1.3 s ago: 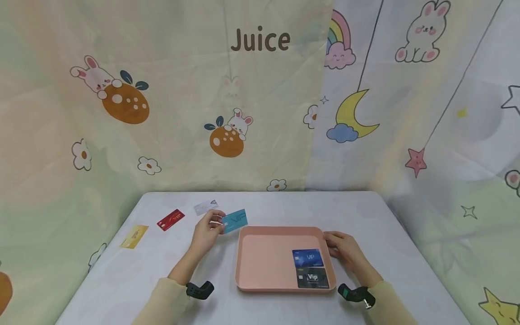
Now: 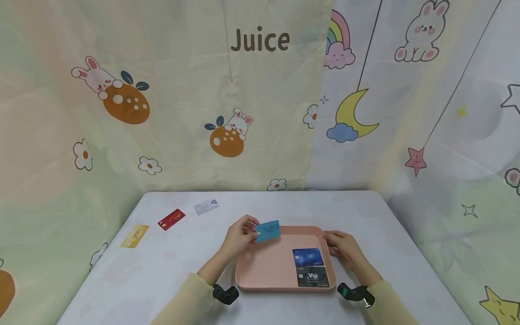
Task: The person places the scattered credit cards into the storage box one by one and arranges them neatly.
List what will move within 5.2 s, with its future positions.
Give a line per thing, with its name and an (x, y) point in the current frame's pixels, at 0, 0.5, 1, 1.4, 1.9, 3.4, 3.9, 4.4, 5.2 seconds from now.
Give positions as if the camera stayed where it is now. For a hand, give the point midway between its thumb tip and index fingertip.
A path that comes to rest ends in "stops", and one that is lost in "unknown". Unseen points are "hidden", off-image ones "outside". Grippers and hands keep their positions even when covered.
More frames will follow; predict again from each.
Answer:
teal VIP card: (266, 231) (275, 234) (280, 237) (285, 238) (293, 238) (305, 242) stops
left hand: (260, 231) (269, 232) (274, 235) (278, 234) (284, 234) (299, 247) (304, 250) (288, 229) (227, 211)

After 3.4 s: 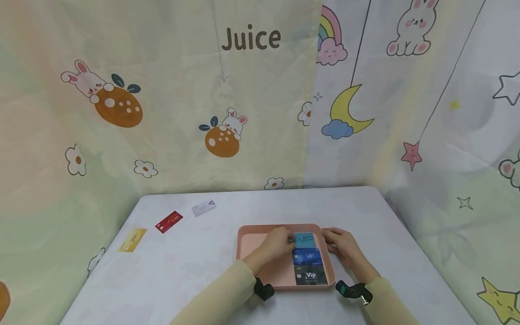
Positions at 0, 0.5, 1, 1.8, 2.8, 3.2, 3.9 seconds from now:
left hand: (297, 245) (301, 248) (285, 227) (224, 211) (182, 218) (175, 219) (161, 226)

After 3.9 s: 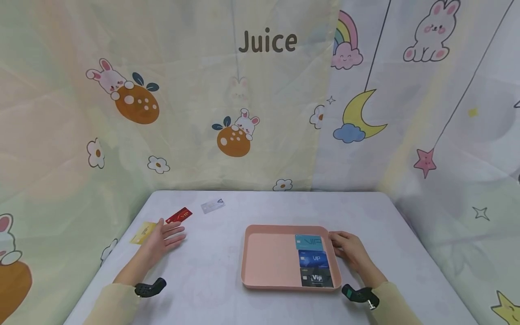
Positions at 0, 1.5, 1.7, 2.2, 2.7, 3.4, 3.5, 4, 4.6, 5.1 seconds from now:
left hand: (172, 221) (150, 224) (147, 225) (139, 226) (136, 234) (137, 242) (137, 241) (134, 243) (133, 242) (130, 242)

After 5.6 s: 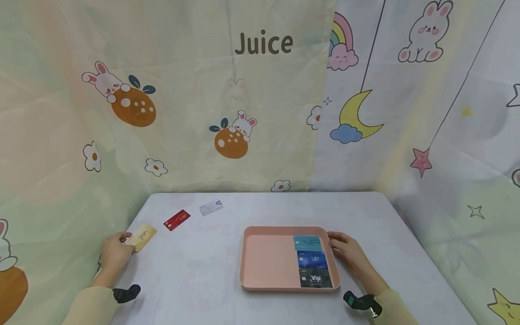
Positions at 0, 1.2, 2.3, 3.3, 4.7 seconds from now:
gold VIP card: (141, 237) (159, 230) (196, 224) (224, 231) (260, 246)
left hand: (128, 243) (149, 233) (188, 227) (214, 231) (249, 244)

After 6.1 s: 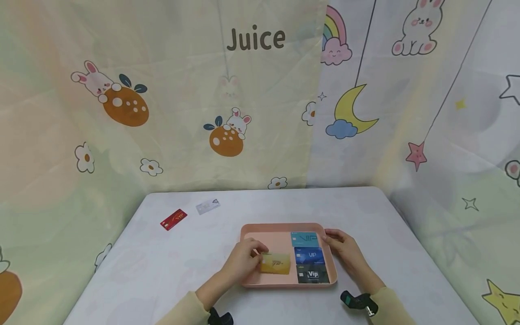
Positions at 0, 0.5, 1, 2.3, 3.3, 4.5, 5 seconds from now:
gold VIP card: (275, 264) (275, 271) stops
left hand: (266, 257) (265, 263) (264, 267) (259, 252) (218, 233) (183, 225) (175, 222)

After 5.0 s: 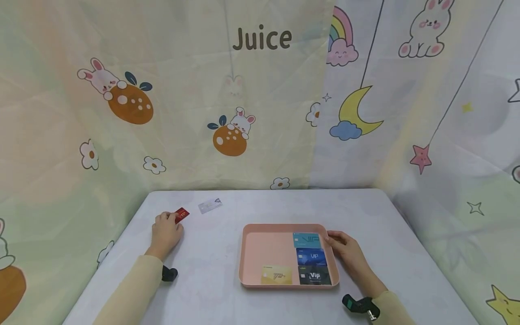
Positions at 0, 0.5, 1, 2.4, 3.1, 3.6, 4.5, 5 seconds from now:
red VIP card: (179, 216) (177, 217) (176, 218) (177, 220) (202, 212) (234, 218) (273, 249) (274, 253)
left hand: (177, 221) (172, 221) (170, 223) (168, 223) (194, 211) (226, 216) (267, 243) (270, 246)

